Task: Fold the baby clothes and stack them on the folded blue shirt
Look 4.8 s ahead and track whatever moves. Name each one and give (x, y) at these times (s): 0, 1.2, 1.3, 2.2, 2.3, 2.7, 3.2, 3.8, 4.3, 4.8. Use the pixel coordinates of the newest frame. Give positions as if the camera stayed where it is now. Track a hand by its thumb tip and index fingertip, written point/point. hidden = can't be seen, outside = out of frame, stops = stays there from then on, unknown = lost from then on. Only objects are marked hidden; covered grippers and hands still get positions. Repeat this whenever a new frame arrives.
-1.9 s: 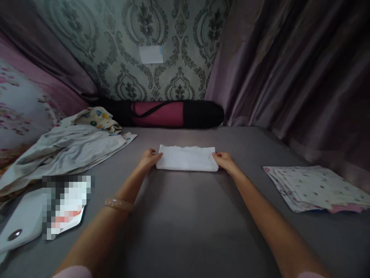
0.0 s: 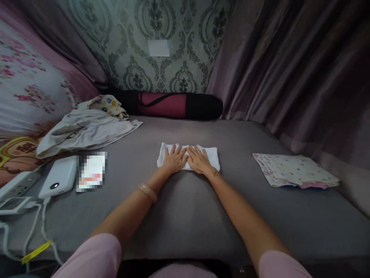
left hand: (187, 156)/(186, 149) (176, 153)/(172, 145) (178, 151)/(174, 143) (186, 157)/(182, 149) (185, 157)/(182, 149) (172, 157)/(169, 150) (164, 153)/(165, 148) (156, 150)/(159, 146) (161, 151)/(163, 146) (173, 160)/(172, 153)
right hand: (189, 157)/(187, 148) (203, 155)/(203, 148) (204, 153)/(206, 146) (192, 157)/(193, 149) (193, 157)/(194, 149) (181, 156)/(185, 148) (174, 153)/(178, 145) (160, 154)/(160, 147) (168, 149)/(168, 141) (181, 155)/(182, 148)

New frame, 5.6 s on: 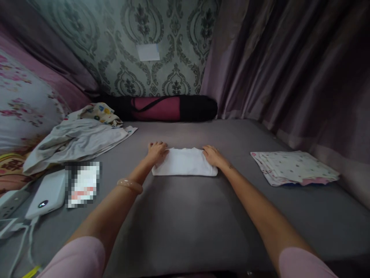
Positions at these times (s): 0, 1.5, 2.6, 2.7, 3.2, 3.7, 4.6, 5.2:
folded white baby garment: (184, 161) (183, 168) stops
left hand: (167, 151)/(168, 148) (153, 180)/(165, 177) (179, 167)/(178, 157) (179, 167)/(178, 157) (171, 165)/(167, 157) (162, 165)/(160, 156) (157, 165)/(158, 156) (149, 164)/(154, 156)
right hand: (204, 151)/(201, 148) (216, 177)/(204, 176) (185, 166)/(183, 156) (185, 166)/(183, 156) (194, 163)/(195, 154) (201, 162)/(203, 154) (171, 164)/(172, 155) (160, 166)/(162, 155)

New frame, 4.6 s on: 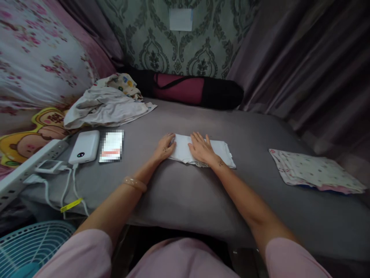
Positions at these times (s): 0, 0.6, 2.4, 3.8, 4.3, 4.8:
folded white baby garment: (199, 151) (199, 151) (201, 152) (331, 168) (315, 169) (317, 170)
left hand: (175, 143)/(176, 136) (168, 141)/(173, 134) (181, 147)/(174, 149) (311, 164)/(304, 156) (300, 172)/(292, 160) (298, 175)/(288, 163)
right hand: (189, 144)/(190, 136) (178, 144)/(181, 135) (220, 153)/(222, 155) outside (339, 162)/(336, 160) (336, 156)/(341, 158)

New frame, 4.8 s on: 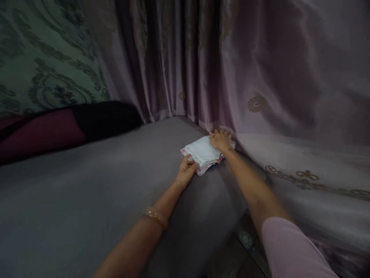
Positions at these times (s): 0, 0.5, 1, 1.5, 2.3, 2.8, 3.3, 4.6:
pale pink long-sleeved baby shirt: hidden hidden hidden hidden outside hidden outside (66, 219)
left hand: (199, 162)/(192, 154) (139, 185)/(140, 178) (41, 231)/(42, 219) (31, 235)/(39, 221) unknown
right hand: (210, 133)/(214, 131) (195, 146)/(195, 142) (184, 157)/(186, 147) (148, 182)/(146, 167) (96, 241)/(98, 219) (95, 240)/(97, 220) (95, 242)/(94, 223) (124, 187)/(124, 185)

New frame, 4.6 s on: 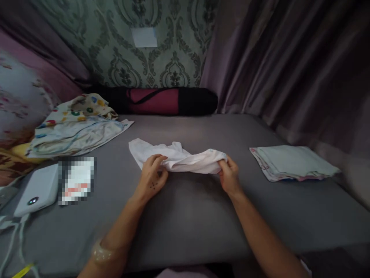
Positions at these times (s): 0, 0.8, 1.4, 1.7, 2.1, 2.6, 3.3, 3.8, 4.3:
pale pink long-sleeved baby shirt: (180, 158) (178, 173) (182, 180) (181, 180) (181, 181) (179, 181) (175, 108) (177, 132) (192, 125)
left hand: (163, 169)/(167, 159) (130, 166)/(132, 157) (155, 170)/(158, 167) (161, 166)/(161, 163) (163, 169)/(162, 167) (160, 167)/(160, 173) (121, 47)/(126, 54) (139, 60)/(139, 70) (146, 63)/(144, 69)
right hand: (218, 157)/(213, 156) (226, 180)/(216, 179) (211, 172)/(204, 167) (207, 168)/(201, 165) (203, 172)/(201, 168) (205, 168)/(203, 170) (236, 71)/(230, 71) (230, 85)/(223, 84) (236, 76)/(231, 79)

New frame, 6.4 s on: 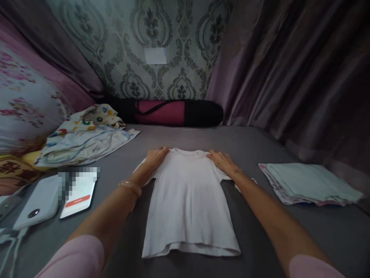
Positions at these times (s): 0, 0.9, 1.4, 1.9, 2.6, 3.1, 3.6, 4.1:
pale pink long-sleeved baby shirt: (188, 197) (186, 181) (186, 179) (183, 176) (185, 175) (187, 174) stops
left hand: (169, 152)/(166, 153) (180, 153)/(179, 147) (163, 142)/(165, 139) (145, 159)/(141, 163) (145, 154)/(143, 154) (125, 153)/(122, 150) unknown
right hand: (208, 156)/(210, 157) (193, 152)/(196, 146) (192, 153)/(196, 146) (171, 151)/(169, 145) (161, 151)/(166, 144) stops

